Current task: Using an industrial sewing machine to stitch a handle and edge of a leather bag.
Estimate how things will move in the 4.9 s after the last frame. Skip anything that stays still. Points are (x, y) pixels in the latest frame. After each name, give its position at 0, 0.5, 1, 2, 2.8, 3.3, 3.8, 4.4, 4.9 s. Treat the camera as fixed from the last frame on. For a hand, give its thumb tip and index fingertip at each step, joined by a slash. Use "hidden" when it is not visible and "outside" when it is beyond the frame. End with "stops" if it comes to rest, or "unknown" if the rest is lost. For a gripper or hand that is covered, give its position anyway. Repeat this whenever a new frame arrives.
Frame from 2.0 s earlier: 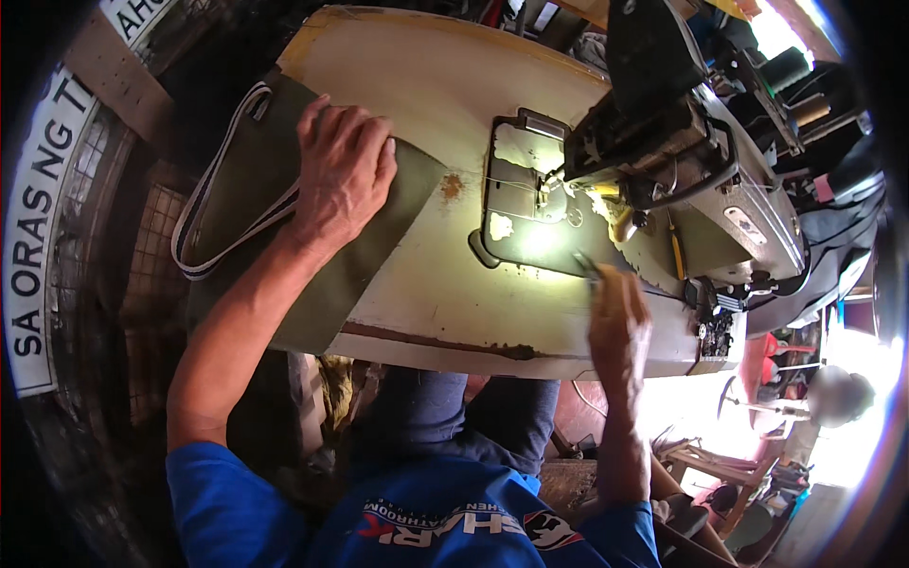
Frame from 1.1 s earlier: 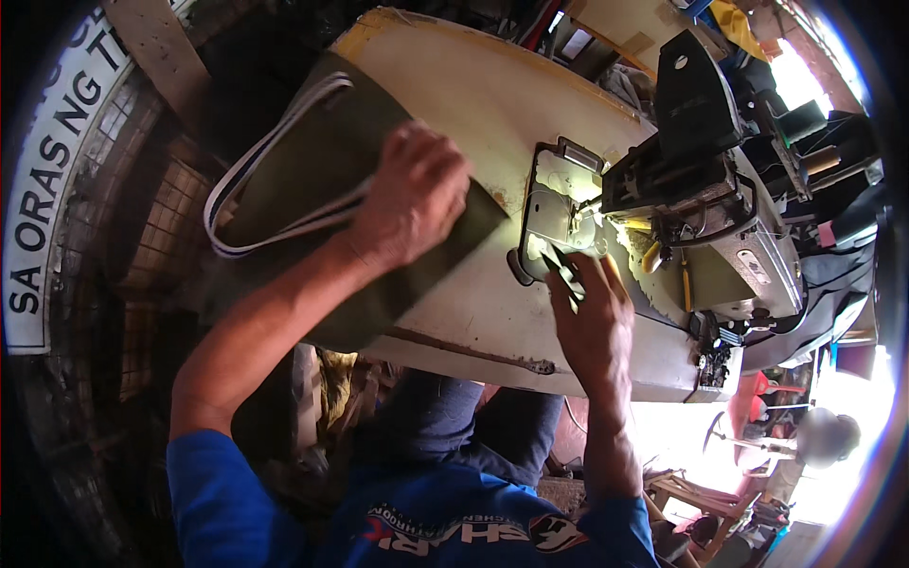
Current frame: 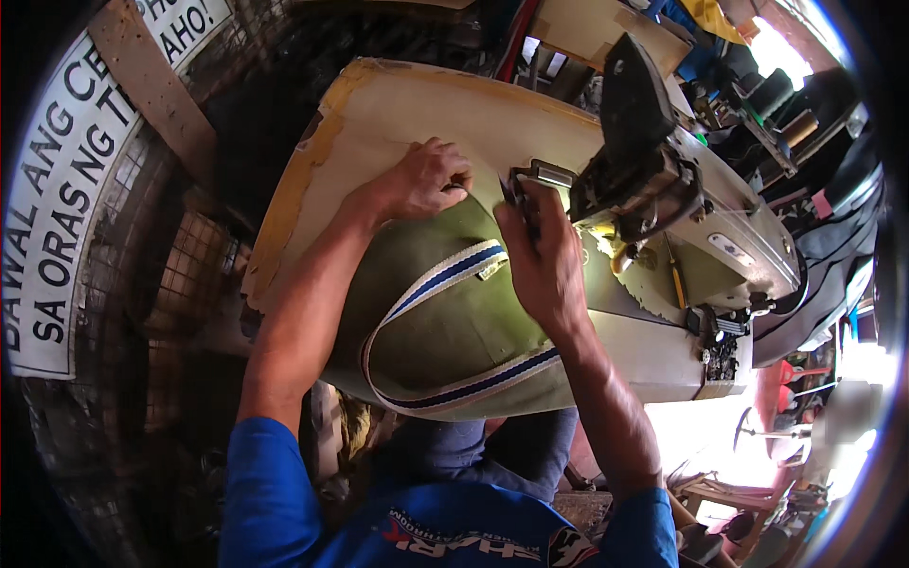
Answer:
olive green bag panel with striped handle: (447, 312) (439, 311) (441, 313) (437, 316) (444, 316) (437, 314) (264, 396) (191, 550) (195, 555)
black thread snips: (517, 197) (478, 189) (471, 192) (467, 190) (673, 336) stops
left hand: (458, 195)/(462, 181) (455, 171)/(452, 166) (452, 174)/(456, 165) (448, 186)/(450, 179) (350, 333)/(371, 319) (396, 402)/(373, 363) (200, 392)/(192, 385) outside (174, 512)/(168, 507)
right hand: (501, 216)/(519, 193) (467, 192)/(484, 177) (469, 199)/(481, 182) (468, 197)/(480, 185) (577, 324)/(598, 296) (582, 294)/(594, 290) (403, 333)/(396, 289) (224, 509)/(193, 495) (371, 420)/(357, 414)

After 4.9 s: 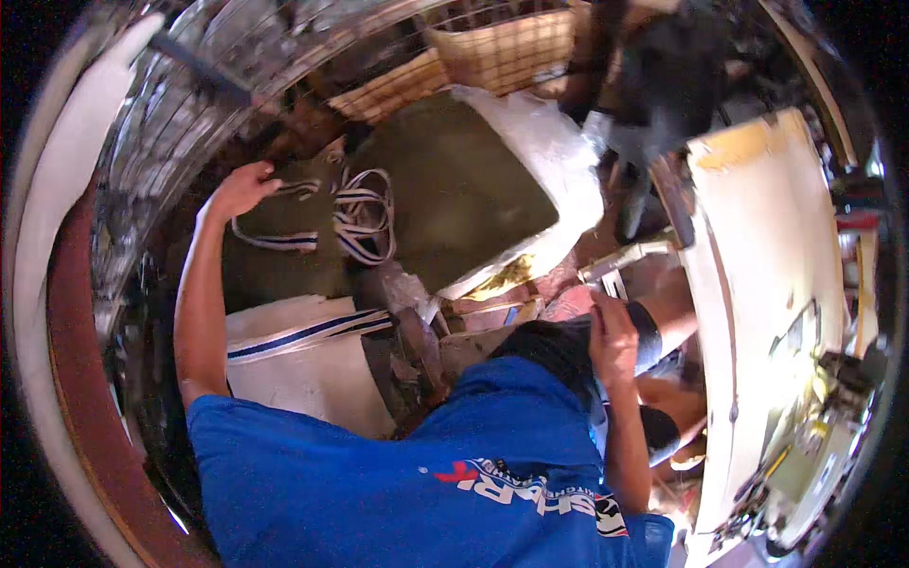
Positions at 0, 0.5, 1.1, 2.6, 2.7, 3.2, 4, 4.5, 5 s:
olive green bag panel with striped handle: (281, 244) (322, 233) (322, 233) hidden hidden hidden hidden hidden hidden
plain olive green bag panel: (447, 187) (447, 187) (435, 168) (755, 277) (754, 268) (731, 314) (743, 358) (748, 354) (758, 340)
left hand: (282, 184)/(275, 174) (527, 235)/(521, 214) (482, 202)/(480, 195) (639, 275)/(646, 247) (664, 268)/(669, 232) (735, 305)/(762, 270) (666, 340)/(736, 338) (761, 236)/(738, 227) (750, 297)/(776, 267)
right hand: (597, 314)/(596, 299) (621, 366)/(627, 350) (615, 360)/(624, 342) (788, 360)/(770, 315) (781, 352)/(769, 319) (656, 443)/(675, 419) (742, 409)/(759, 403) (744, 407)/(762, 402) (738, 414)/(764, 398)

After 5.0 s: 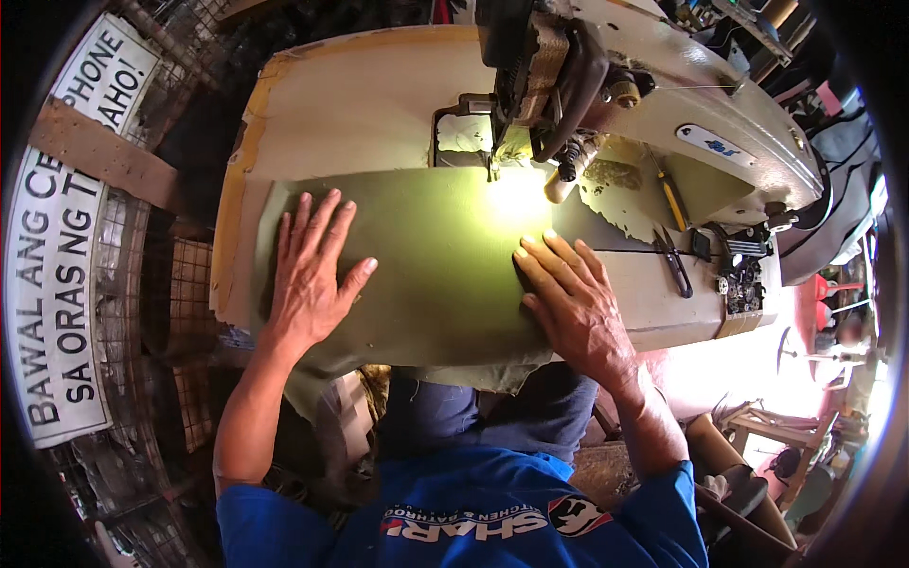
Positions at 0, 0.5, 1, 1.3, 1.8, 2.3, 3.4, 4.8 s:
plain olive green bag panel: (412, 270) (415, 257) (408, 256) (411, 260) (413, 263) (402, 264) (399, 246) (394, 253)
left hand: (369, 258)/(350, 201) (363, 207)/(347, 154) (367, 207)/(347, 154) (397, 248)/(395, 186) (464, 273)/(465, 201) (342, 246)/(333, 187) (279, 188)/(267, 149) (164, 411)/(151, 383)
right hand: (531, 298)/(526, 251) (528, 241)/(533, 218) (527, 241)/(535, 228) (533, 249)/(538, 228) (545, 281)/(559, 221) (539, 274)/(557, 222) (546, 224)/(548, 202) (613, 185)/(602, 167)

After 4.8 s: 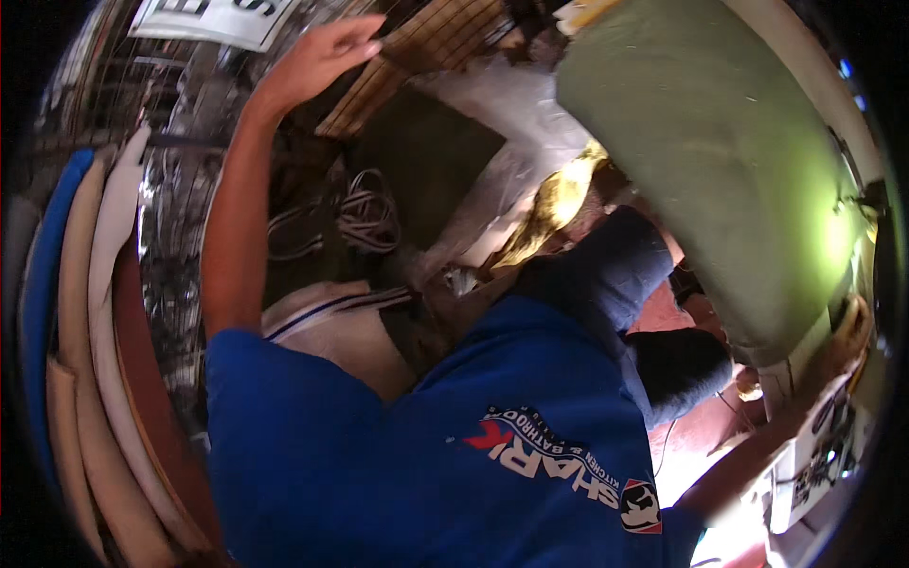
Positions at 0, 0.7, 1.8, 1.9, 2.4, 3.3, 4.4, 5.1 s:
white and blue striped strap: hidden (333, 310) hidden hidden (816, 60) hidden hidden hidden
left hand: (377, 51)/(383, 23) (353, 302)/(349, 289) unknown
right hand: (851, 311)/(856, 293) (857, 302)/(860, 294) (778, 370)/(788, 347) (800, 343)/(814, 325) (795, 294)/(810, 281) (819, 217)/(824, 204) (814, 220)/(823, 214) (804, 222)/(823, 213)

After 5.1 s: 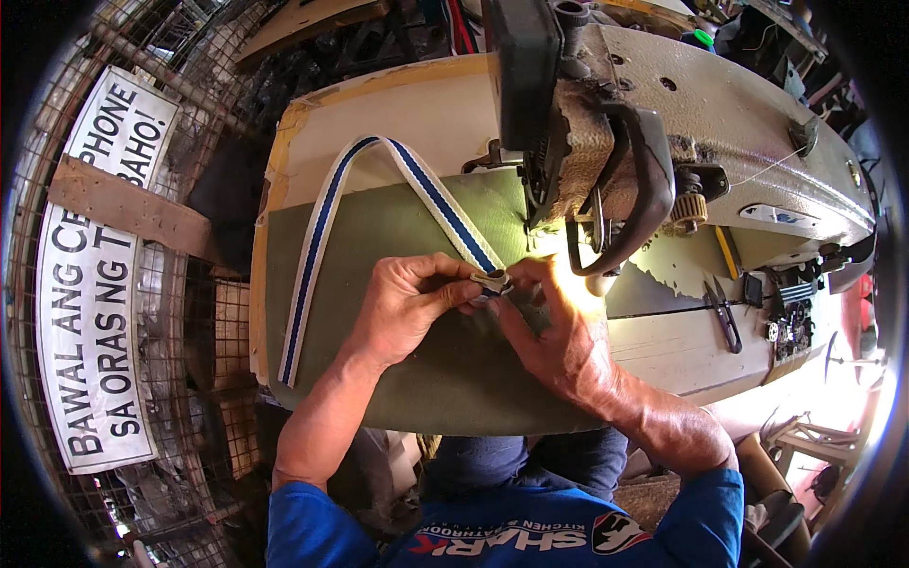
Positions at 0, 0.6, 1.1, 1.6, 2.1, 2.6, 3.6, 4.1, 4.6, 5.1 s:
plain olive green bag panel: (423, 310) (423, 310) (423, 310) (423, 310) (423, 310) (435, 312) (422, 304) (422, 304) (434, 309) (444, 317)
white and blue striped strap: (372, 142) (320, 202) (309, 303) (306, 342) (389, 431) (621, 391) (625, 351) (615, 349) (623, 361) (625, 372)
left hand: (479, 290)/(485, 279) (454, 332)/(467, 327) (432, 399)/(444, 392) (428, 427)/(443, 413) outside/(517, 554) (489, 287)/(486, 259) (503, 316)/(498, 248) (501, 316)/(509, 273) (501, 315)/(516, 291) (524, 302)/(536, 283)
right hand: (504, 310)/(513, 275) (491, 352)/(481, 331) (493, 424)/(462, 422) (498, 453)/(464, 465) outside (572, 306)/(582, 298) (582, 287)/(577, 267) (580, 284)/(576, 264) (584, 278)/(582, 257) (574, 276)/(570, 262)

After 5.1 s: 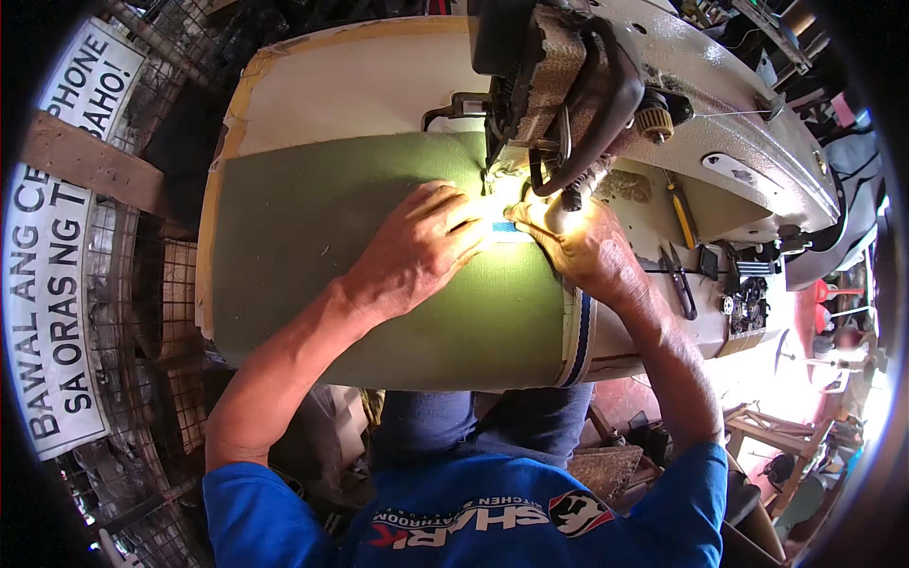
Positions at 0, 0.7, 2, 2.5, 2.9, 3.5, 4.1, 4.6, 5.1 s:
white and blue striped strap: (581, 327) (577, 313) (579, 362) (576, 365) (577, 351) (577, 361) (572, 370) (576, 346) (583, 336)
left hand: (478, 250)/(491, 231) (489, 287)/(494, 228) (481, 291)/(481, 230) (481, 294)/(482, 230) (489, 299)/(480, 234) (484, 302)/(477, 236) (484, 310)/(478, 242) (485, 304)/(474, 240) (486, 282)/(478, 224)
right hand: (529, 229)/(526, 214) (538, 211)/(549, 210) (523, 300)/(493, 265) (523, 317)/(495, 274) (525, 264)/(511, 235) (511, 289)/(493, 253) (511, 296)/(494, 254) (531, 269)/(501, 230) (534, 250)/(525, 239)

